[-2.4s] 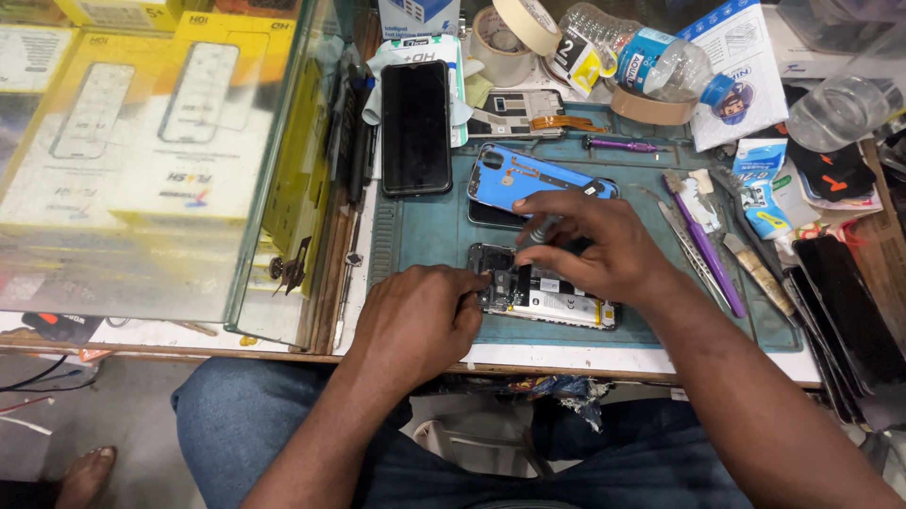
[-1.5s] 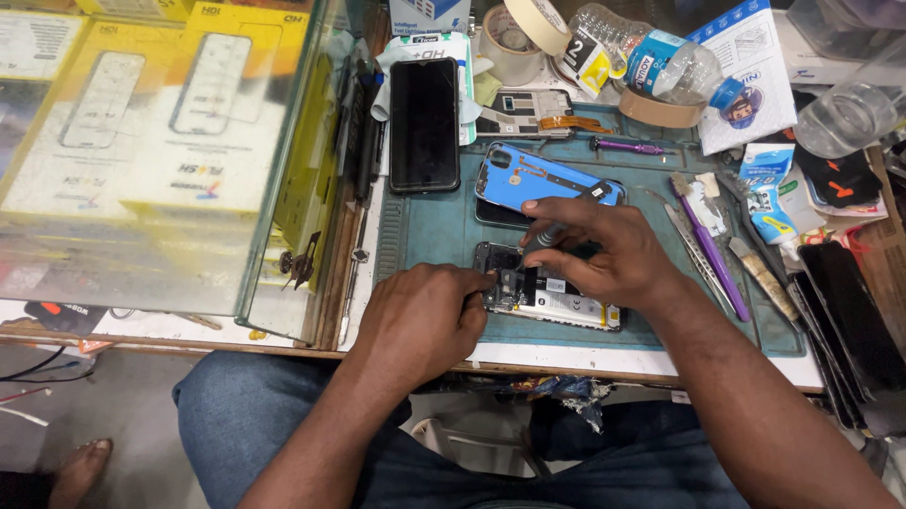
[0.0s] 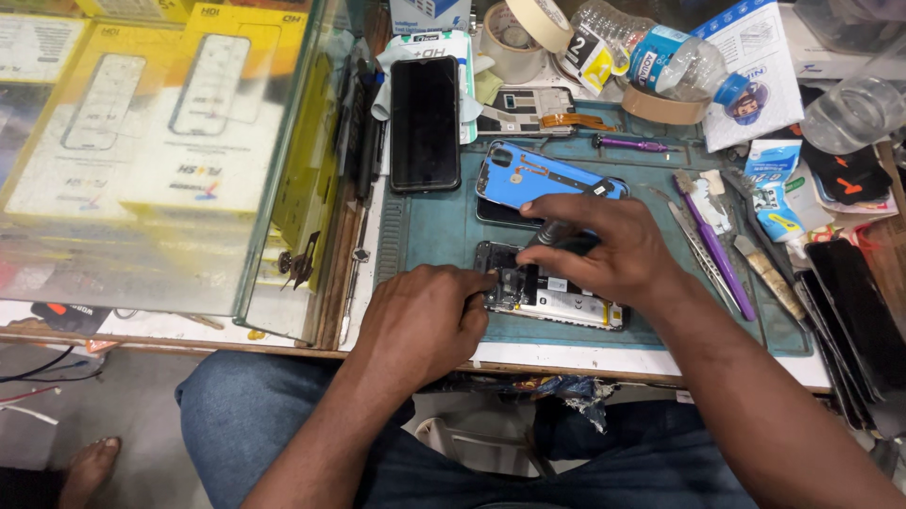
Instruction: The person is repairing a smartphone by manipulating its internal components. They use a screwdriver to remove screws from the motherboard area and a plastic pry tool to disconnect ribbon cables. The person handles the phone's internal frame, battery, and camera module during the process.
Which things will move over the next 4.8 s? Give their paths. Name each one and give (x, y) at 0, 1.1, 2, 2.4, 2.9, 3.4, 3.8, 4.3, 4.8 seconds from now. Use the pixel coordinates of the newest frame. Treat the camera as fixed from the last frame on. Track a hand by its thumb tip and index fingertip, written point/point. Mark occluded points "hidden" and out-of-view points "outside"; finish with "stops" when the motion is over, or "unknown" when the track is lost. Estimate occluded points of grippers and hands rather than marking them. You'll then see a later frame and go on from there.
grey precision screwdriver: (544, 236) (664, 155) (654, 157) (568, 221) (565, 230) (561, 229) (552, 229) (529, 201) (513, 197)
left hand: (471, 308)/(484, 285) (479, 308)/(490, 283) (480, 300)/(490, 278) (506, 287)/(496, 268) (502, 282)/(497, 272) (500, 275)/(499, 265) (477, 281)/(485, 248) (463, 285)/(463, 266) (451, 306)/(462, 261)
right hand: (529, 262)/(524, 210) (638, 157)/(685, 94) (632, 164)/(666, 110) (552, 236)/(574, 173) (553, 248)/(569, 191) (559, 245)/(570, 187) (545, 249)/(558, 185) (517, 221)/(515, 157) (500, 219)/(496, 164)

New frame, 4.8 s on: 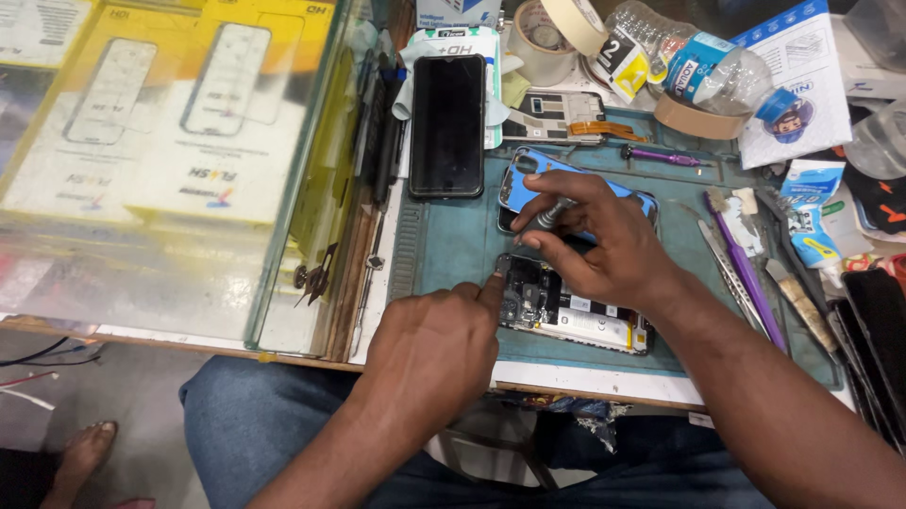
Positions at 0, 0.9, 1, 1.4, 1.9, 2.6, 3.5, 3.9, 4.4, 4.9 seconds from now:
grey precision screwdriver: (548, 216) (542, 218) (540, 222) (535, 214) (532, 219) (531, 225) (665, 156) (646, 204) (637, 193) (568, 259)
small black plastic phone part: (622, 218) (622, 218) (622, 218) (622, 218) (622, 218) (622, 218) (622, 218) (611, 221) (599, 213) (611, 207)
left hand: (474, 326)/(486, 278) (478, 334)/(487, 278) (476, 335)/(484, 282) (477, 334)/(483, 284) (478, 332)/(488, 275) (478, 327)/(486, 281) (478, 318)/(494, 285) (480, 315)/(493, 284) (476, 316)/(492, 282) (517, 290)/(519, 275)
right hand: (531, 237)/(533, 180) (528, 241)/(528, 184) (524, 243)/(519, 187) (514, 241)/(514, 177) (505, 247)/(512, 177) (515, 242)/(506, 190) (661, 183)/(640, 125) (621, 236)/(619, 217) (614, 219)/(616, 204) (538, 286)/(542, 267)

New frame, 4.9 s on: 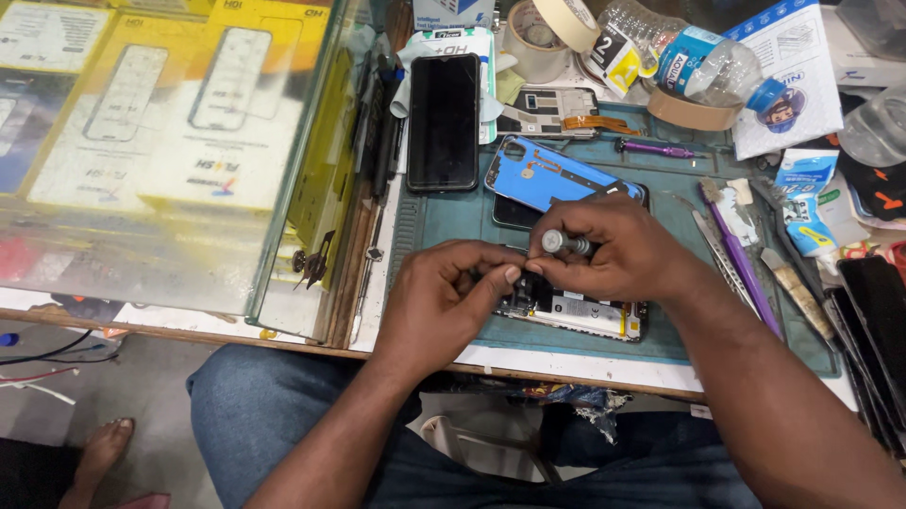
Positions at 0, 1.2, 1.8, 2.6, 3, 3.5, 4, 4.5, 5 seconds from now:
grey precision screwdriver: (565, 245) (591, 206) (576, 218) (574, 219) (569, 223) (572, 220) (571, 223) (565, 208) (560, 205)
left hand: (515, 274)/(518, 260) (489, 252)/(496, 259) (499, 256)/(506, 262) (496, 258)/(506, 261) (497, 255)/(502, 263) (497, 256)/(500, 263) (498, 258)/(500, 262) (492, 260)/(499, 262) (496, 253)/(508, 256)
right hand: (537, 271)/(540, 252) (619, 201)/(578, 193) (591, 217)/(558, 209) (594, 222)/(560, 209) (577, 228)/(551, 216) (585, 222)/(555, 214) (585, 223)/(554, 213) (555, 229)/(570, 144) (554, 224)/(569, 130)

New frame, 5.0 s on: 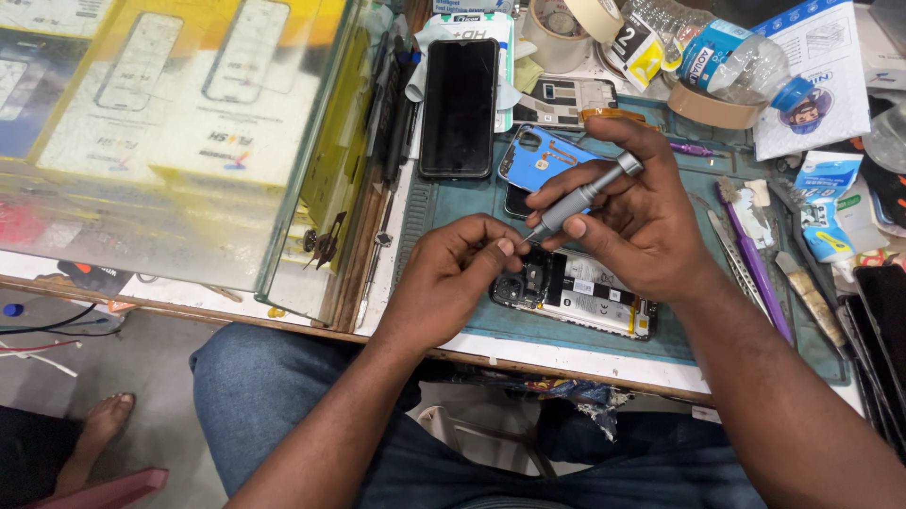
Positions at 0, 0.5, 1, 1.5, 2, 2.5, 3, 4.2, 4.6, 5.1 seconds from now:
grey precision screwdriver: (579, 199) (544, 241) (523, 262) (525, 262) (515, 253) (484, 229) (518, 225) (514, 256) (511, 263) (510, 264)
left hand: (509, 245)/(521, 250) (479, 269)/(494, 246) (481, 283)/(489, 253) (482, 282)/(490, 250) (483, 284)/(491, 252) (472, 263)/(488, 245) (518, 260)/(500, 247) (483, 289)/(484, 257) stops
right hand: (572, 219)/(593, 123) (539, 267)/(530, 186) (521, 289)/(498, 224) (514, 293)/(497, 227) (503, 303)/(480, 238) (509, 293)/(489, 264) (521, 274)/(534, 206) (511, 285)/(502, 218) (516, 279)/(495, 225) (509, 295)/(488, 222)

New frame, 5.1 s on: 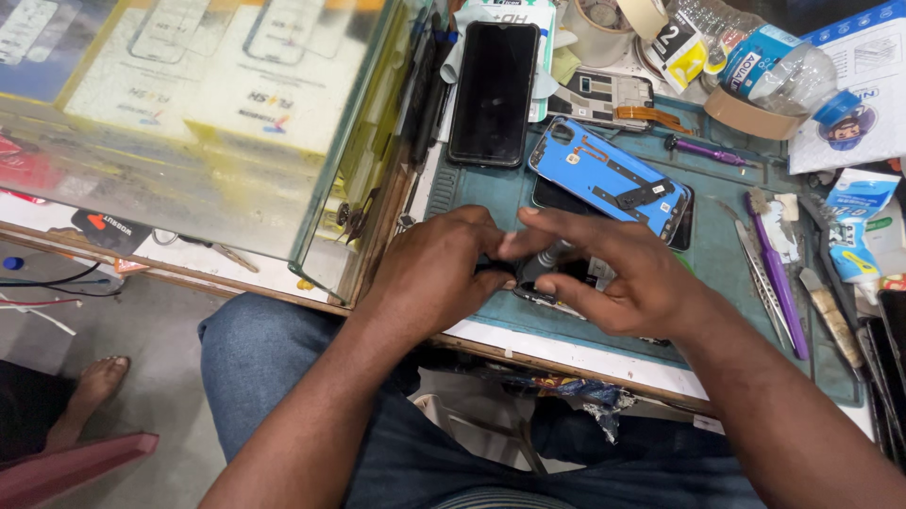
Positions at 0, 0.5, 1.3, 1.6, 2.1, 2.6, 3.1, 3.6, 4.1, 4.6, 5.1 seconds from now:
grey precision screwdriver: (544, 260) (550, 265) (707, 179) (683, 194) (704, 180) (710, 179) (709, 181) (722, 175) (748, 172) (734, 174) (780, 173)
blue phone back cover: (609, 177) (609, 177) (609, 177) (609, 177) (618, 189) (620, 197) stops
small black plastic phone part: (644, 194) (644, 194) (644, 194) (646, 199) (665, 184) (670, 179) (665, 184) (684, 178) (695, 173) (680, 182) (694, 187)
left hand: (508, 285)/(507, 256) (503, 283)/(504, 258) (511, 288)/(522, 252) (511, 282)/(523, 253) (593, 227)/(599, 188) (653, 193)/(618, 178) (627, 192)/(622, 181) (615, 195)/(620, 190) (622, 154)/(616, 157) (647, 196)/(640, 181) (650, 200)/(642, 185)
right hand: (538, 292)/(526, 216) (530, 296)/(522, 238) (671, 197)/(657, 153) (650, 223)/(640, 187) (660, 208)/(655, 171) (665, 199)/(662, 163) (667, 206)/(663, 170) (682, 196)/(674, 163) (702, 179)/(687, 157) (681, 190)/(675, 154) (712, 192)/(722, 180)

